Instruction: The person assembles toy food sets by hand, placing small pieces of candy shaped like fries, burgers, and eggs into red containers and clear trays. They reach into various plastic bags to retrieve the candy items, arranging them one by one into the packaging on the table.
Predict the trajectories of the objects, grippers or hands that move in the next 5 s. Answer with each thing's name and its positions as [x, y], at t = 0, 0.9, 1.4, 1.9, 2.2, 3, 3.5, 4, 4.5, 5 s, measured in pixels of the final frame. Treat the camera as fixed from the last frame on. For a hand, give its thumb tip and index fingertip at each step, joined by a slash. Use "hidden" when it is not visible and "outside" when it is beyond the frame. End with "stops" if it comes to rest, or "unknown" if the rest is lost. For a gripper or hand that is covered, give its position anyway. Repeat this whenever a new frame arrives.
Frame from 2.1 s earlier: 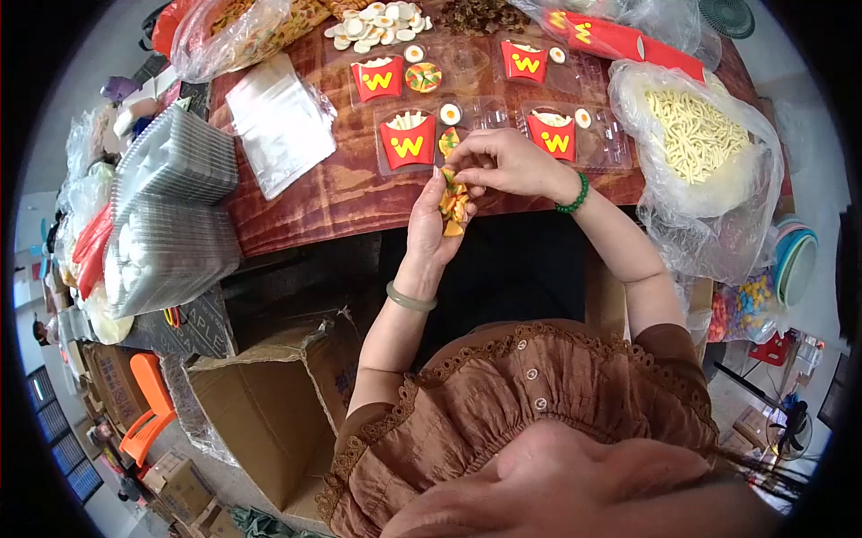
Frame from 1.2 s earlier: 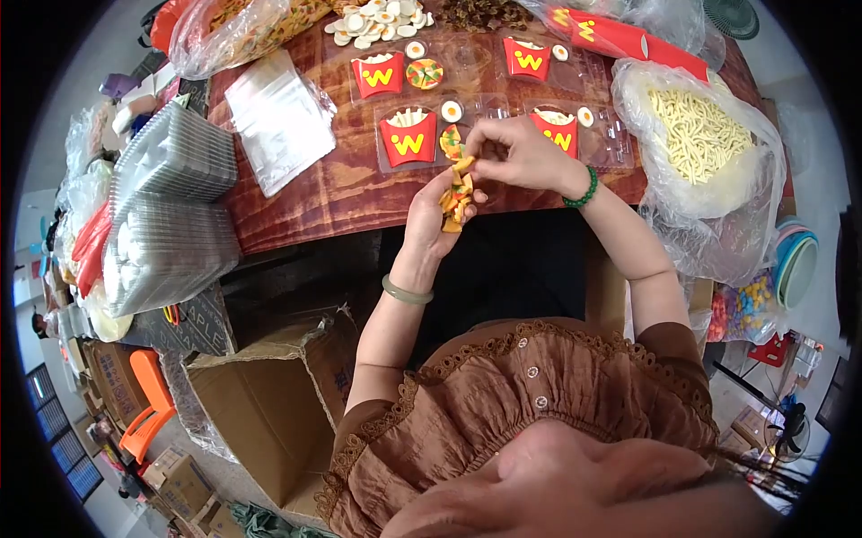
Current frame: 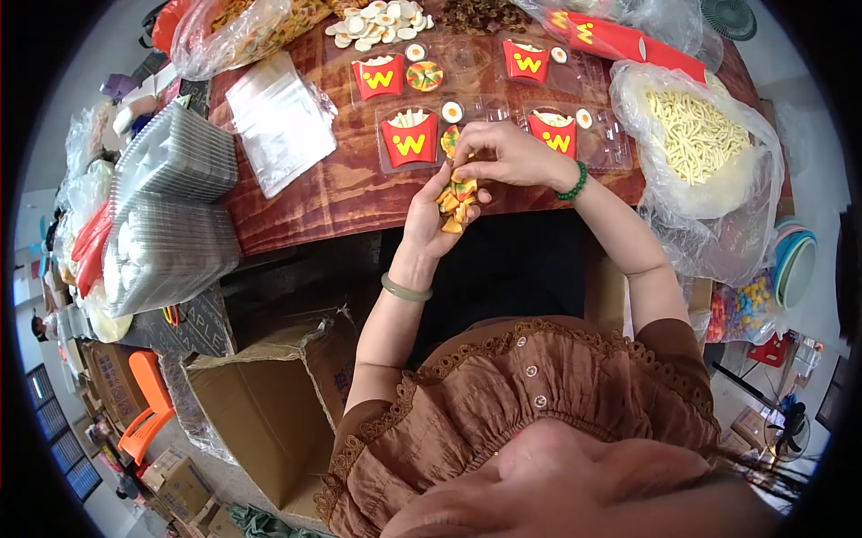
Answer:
handful of pizza-slice gummies: [457, 204] [445, 192] [449, 191] [513, 164] [531, 126] [522, 87] [533, 97] [516, 92] [521, 96] [538, 119]
pizza-slice gummy: [467, 183] [452, 127] [456, 129] hidden hidden hidden hidden hidden hidden hidden
pizza-slice gummy: hidden hidden hidden [531, 135] [572, 78] [563, 68] [565, 67] stops
left hand: [444, 163]/[473, 162] [422, 158]/[449, 150] [422, 161]/[454, 149] [516, 124]/[531, 120] [539, 90]/[551, 91] [520, 59]/[536, 61] [535, 64]/[553, 68] [516, 64]/[529, 65] [517, 67]/[537, 67] [538, 85]/[553, 83]
right hand: [465, 173]/[461, 165] [460, 126]/[456, 116] [465, 132]/[466, 123] [550, 137]/[548, 131] [581, 79]/[574, 72] [569, 75]/[571, 71] [563, 74]/[562, 71] [564, 77]/[567, 72] [567, 75]/[565, 67] [567, 98]/[561, 83]

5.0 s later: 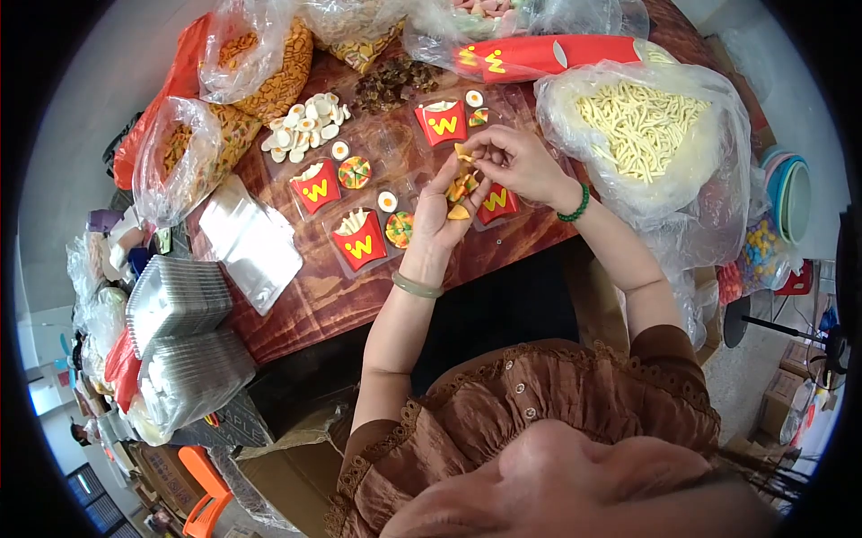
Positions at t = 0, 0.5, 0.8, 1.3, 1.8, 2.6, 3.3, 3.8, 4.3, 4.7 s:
pizza-slice gummy: [466, 155] [483, 154] [490, 126] [480, 130] [474, 127] hidden hidden hidden hidden hidden
pizza-slice gummy: hidden [467, 158] [464, 159] [450, 154] [460, 155] [485, 125] [485, 128] hidden hidden hidden
pizza-slice gummy: hidden hidden hidden hidden hidden hidden hidden hidden [477, 161] [492, 135]
left hand: [450, 159]/[466, 148] [459, 165]/[471, 155] [456, 167]/[467, 158] [441, 162]/[452, 154] [450, 164]/[459, 155] [460, 162]/[468, 154] [451, 163]/[462, 153] [444, 158]/[465, 149] [451, 159]/[475, 148] [472, 165]/[485, 157]
right hand: [480, 163]/[469, 151] [495, 152]/[481, 142] [500, 126]/[496, 121] [484, 130]/[484, 123] [484, 131]/[482, 123] [487, 121]/[498, 117] [494, 131]/[492, 120] [494, 136]/[492, 130] [484, 156]/[485, 158] [504, 140]/[498, 133]

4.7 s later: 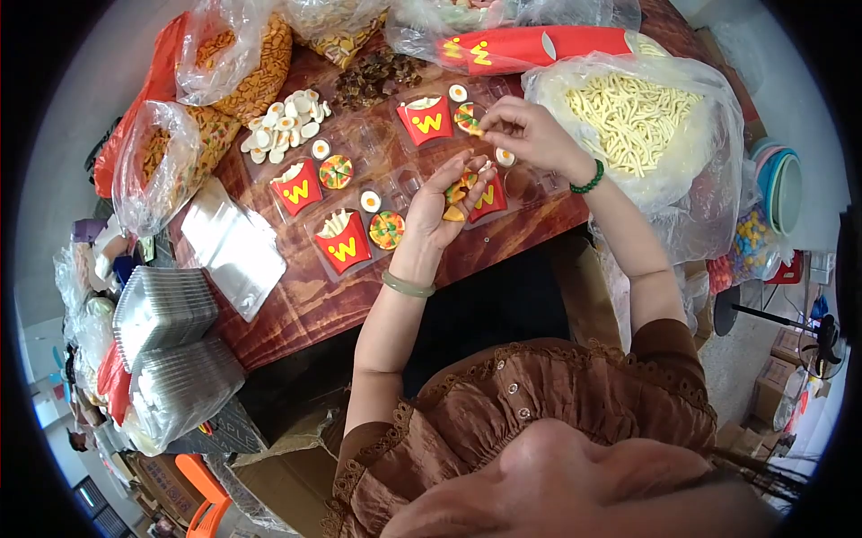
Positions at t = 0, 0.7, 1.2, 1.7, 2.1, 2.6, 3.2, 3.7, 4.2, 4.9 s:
handful of pizza-slice gummies: [458, 194] [453, 183] [452, 178] [454, 183] [454, 184] [454, 183] [473, 212] [542, 269] [531, 268] [482, 240]
pizza-slice gummy: hidden hidden hidden [463, 164] [462, 168] [472, 133] [494, 171] [573, 244] [558, 230] [477, 112]
left hand: [458, 162]/[471, 153] [439, 154]/[464, 146] [440, 153]/[461, 138] [447, 153]/[463, 146] [446, 152]/[465, 147] [450, 147]/[467, 142] [481, 171]/[486, 165] [561, 239]/[565, 234] [543, 228]/[545, 221] [487, 203]/[494, 194]
right hand: [491, 136]/[485, 128] [490, 122]/[489, 116] [478, 160]/[470, 150] [474, 160]/[476, 155] [477, 163]/[477, 156] [480, 128]/[473, 122] [502, 159]/[499, 153] [657, 285]/[646, 282] [570, 237]/[568, 224] [480, 106]/[482, 101]

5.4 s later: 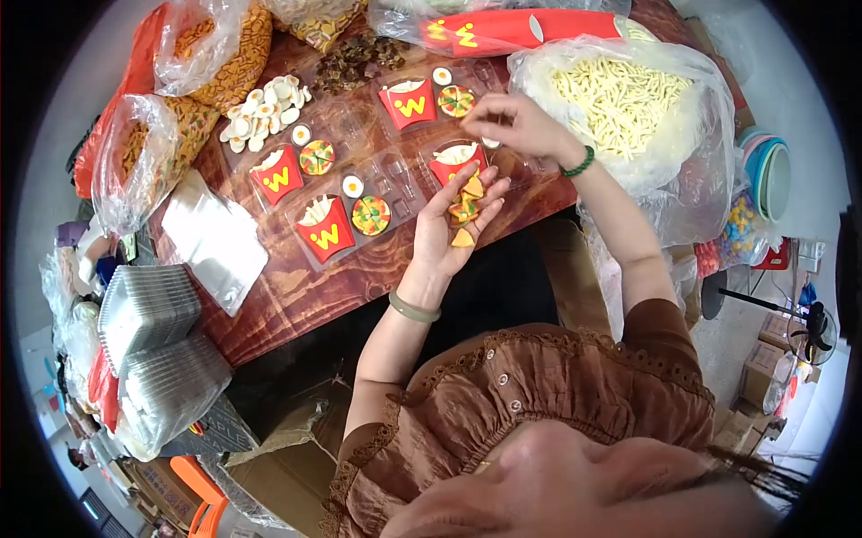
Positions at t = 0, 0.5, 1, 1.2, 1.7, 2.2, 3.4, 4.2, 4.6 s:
handful of pizza-slice gummies: [466, 211] [489, 228] [489, 229] [488, 227] [489, 233] [501, 251] [513, 246] [480, 223] [478, 224]
pizza-slice gummy: [473, 186] [516, 152] [508, 159] [504, 158] [504, 160] [520, 210] [534, 207] [499, 164] [496, 156]
left hand: [452, 177]/[476, 163] [489, 192]/[503, 183] [486, 197]/[498, 187] [485, 198]/[498, 187] [489, 195]/[499, 185] [511, 213]/[519, 207] [521, 208]/[531, 205] [472, 194]/[487, 179] [465, 195]/[484, 179]
right hand: [475, 133]/[468, 126] [521, 161]/[519, 150] [520, 159]/[510, 150] [515, 164]/[508, 153] [514, 163]/[512, 157] [526, 206]/[514, 192] [641, 291]/[641, 281] [502, 161]/[511, 155] [501, 162]/[504, 156]

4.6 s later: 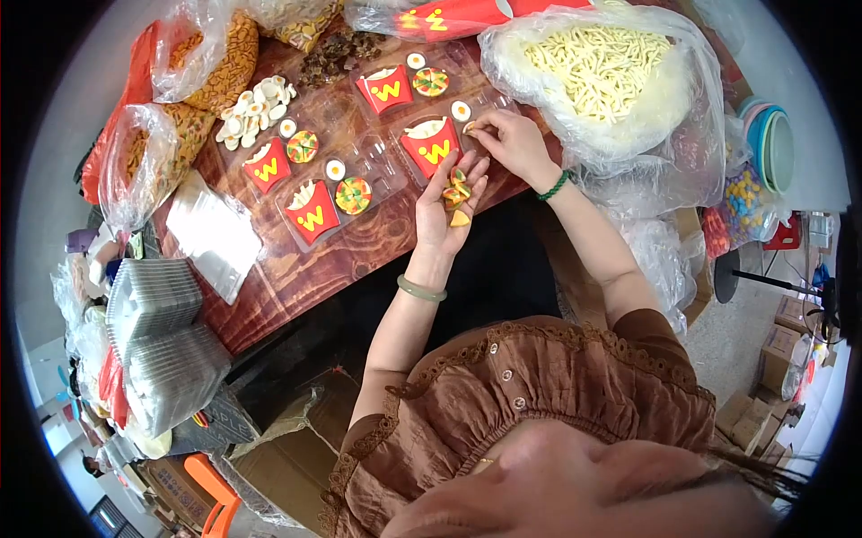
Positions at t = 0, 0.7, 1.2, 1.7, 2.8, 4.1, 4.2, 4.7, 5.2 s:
handful of pizza-slice gummies: [457, 195] [461, 209] [461, 206] [460, 200] [469, 204] [462, 126] stops
left hand: [440, 166]/[460, 151] [455, 175]/[469, 165] [453, 173]/[461, 157] [442, 169]/[462, 150] [466, 170]/[479, 165] [475, 124]/[473, 111] stops
right hand: [476, 133]/[479, 127] [481, 145]/[476, 140] [475, 146]/[475, 137] [488, 152]/[484, 146] [493, 145]/[486, 138] [503, 124]/[493, 109] [497, 125]/[484, 111] [491, 119]/[481, 108] [494, 127]/[490, 117]

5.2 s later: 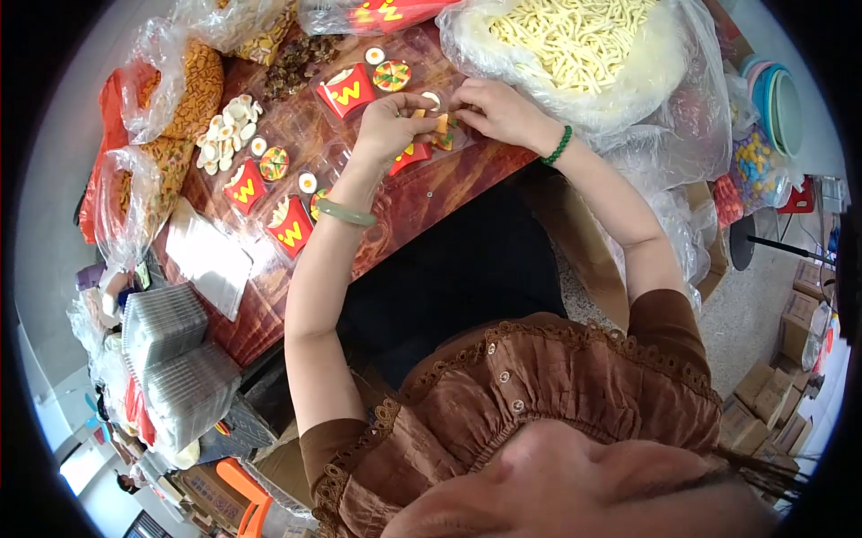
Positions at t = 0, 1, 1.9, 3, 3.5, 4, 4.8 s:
left hand: [437, 116]/[430, 106] [441, 116]/[443, 114] [459, 141]/[458, 131] [448, 136]/[441, 120] [445, 133]/[439, 117] [434, 137]/[425, 118] [435, 136]/[427, 118]
right hand: [461, 115]/[455, 105] [471, 123]/[464, 113] [484, 144]/[475, 143] [468, 127]/[459, 115] [468, 124]/[467, 115] [464, 127]/[463, 119] [470, 123]/[466, 117]

